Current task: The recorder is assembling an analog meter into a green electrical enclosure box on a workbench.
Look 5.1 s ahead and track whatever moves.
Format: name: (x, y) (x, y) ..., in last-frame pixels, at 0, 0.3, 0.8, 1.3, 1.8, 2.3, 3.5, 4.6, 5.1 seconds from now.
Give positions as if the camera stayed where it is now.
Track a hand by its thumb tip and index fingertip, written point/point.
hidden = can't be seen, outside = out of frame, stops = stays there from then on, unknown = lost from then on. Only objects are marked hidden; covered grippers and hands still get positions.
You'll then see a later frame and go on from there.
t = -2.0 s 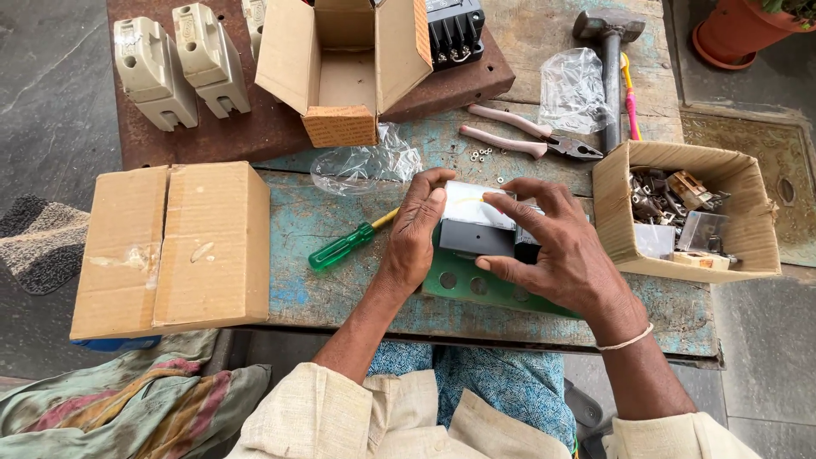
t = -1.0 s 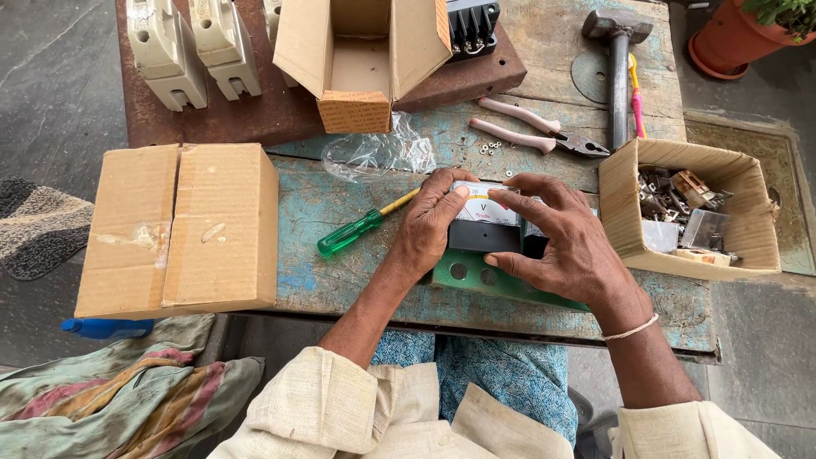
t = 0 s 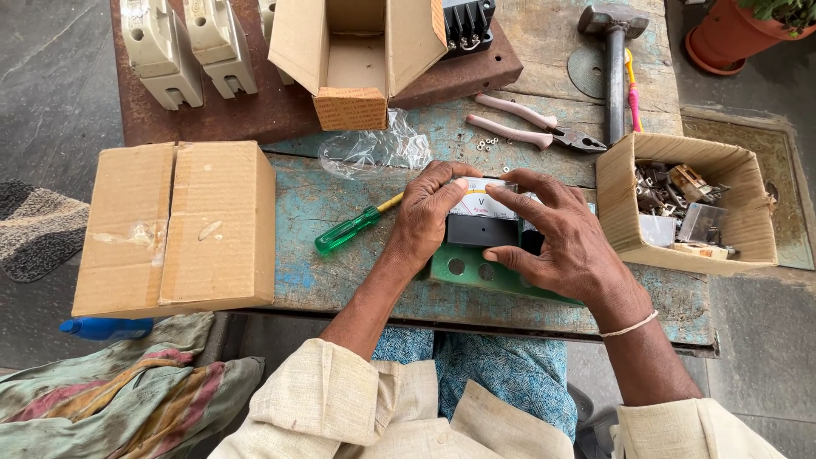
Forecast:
green metal enclosure panel with ammeter: (504, 272) (505, 273) (504, 272) (515, 255) (518, 254) (518, 257) (519, 257) (499, 270) (502, 274)
blue-printed plastic bag of parts: hidden hidden hidden hidden hidden (38, 64) (211, 29) (227, 43) (227, 43)
right hand: (487, 264)/(489, 190) (487, 265)/(490, 191) (487, 264)/(489, 191) (229, 364)/(216, 301) (322, 94)/(311, 96) (276, 118)/(326, 67) (289, 177)/(310, 161) (464, 264)/(477, 178) (478, 274)/(490, 182)

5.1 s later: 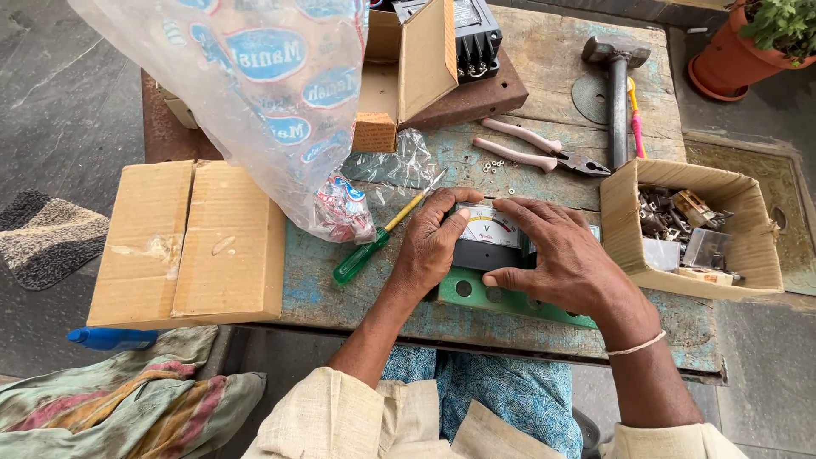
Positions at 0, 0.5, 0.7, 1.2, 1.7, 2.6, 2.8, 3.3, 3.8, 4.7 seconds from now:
green metal enclosure panel with ammeter: (510, 291) (528, 275) (524, 271) (527, 271) (528, 271) (493, 192) (492, 190) (484, 201) (478, 200) (480, 211)
left hand: (465, 213)/(478, 200) (509, 305)/(509, 216) (503, 323)/(527, 218) (487, 315)/(526, 219) (492, 315)/(526, 217) (481, 221)/(501, 193) (460, 208)/(474, 206) (463, 218)/(460, 204) (458, 226)/(449, 204) (464, 234)/(467, 223)
right hand: (486, 291)/(499, 201) (528, 211)/(539, 169) (541, 168)/(535, 163) (518, 172)/(512, 161) (520, 165)/(526, 163) (631, 111)/(619, 119) (541, 151)/(530, 152) (487, 216)/(496, 214) (476, 212)/(483, 212) (488, 216)/(486, 214)

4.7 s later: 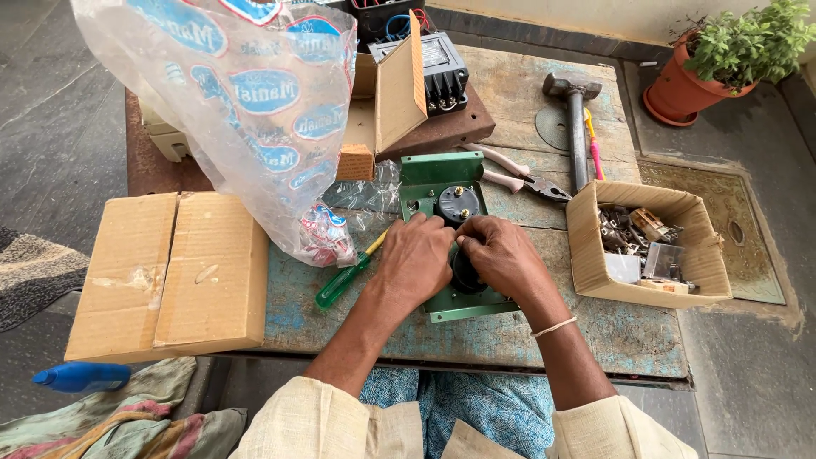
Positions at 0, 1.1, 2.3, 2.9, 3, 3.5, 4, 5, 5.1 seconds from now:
green metal enclosure panel with ammeter: (455, 235) (438, 253) (434, 247) (429, 247) (429, 247) (428, 245) (431, 245) (442, 248) (445, 251)
analog voltmeter: (465, 270) (444, 288) (438, 287) hidden hidden hidden hidden (440, 276) (442, 280)
left hand: (440, 257)/(443, 247) (418, 270)/(416, 267) (415, 262)/(414, 260) (412, 265)/(416, 244) (413, 264)/(417, 243) (415, 262)/(417, 242) (416, 261)/(418, 238) (417, 258)/(388, 210) (421, 255)/(400, 225)
right hand: (462, 240)/(460, 238) (476, 187)/(481, 186) (431, 260)/(426, 255) (420, 265)/(425, 251) (421, 267)/(427, 252) (418, 262)/(430, 255) (417, 258)/(431, 253) (426, 269)/(439, 264) (423, 274)/(436, 269)

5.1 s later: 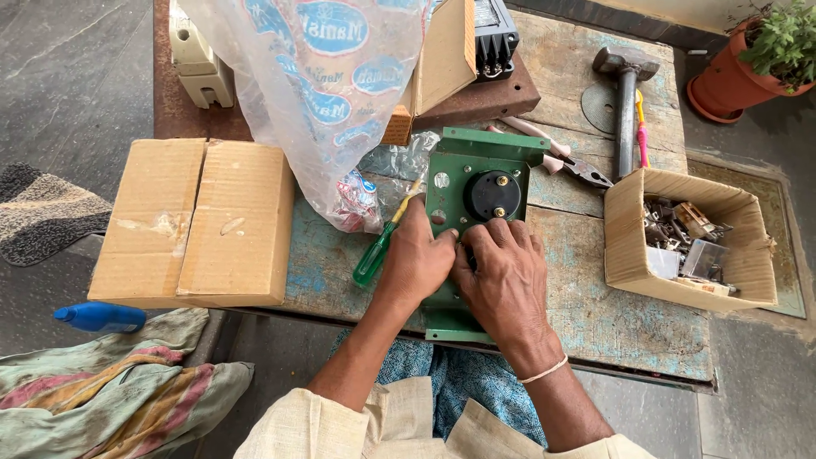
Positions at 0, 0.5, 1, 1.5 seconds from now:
left hand: (451, 232)/(431, 198) (450, 209)/(454, 197) (440, 226)/(439, 187) (451, 230)/(421, 160)
right hand: (454, 252)/(468, 247) (460, 245)/(477, 216) (454, 250)/(478, 232) (464, 250)/(474, 226)

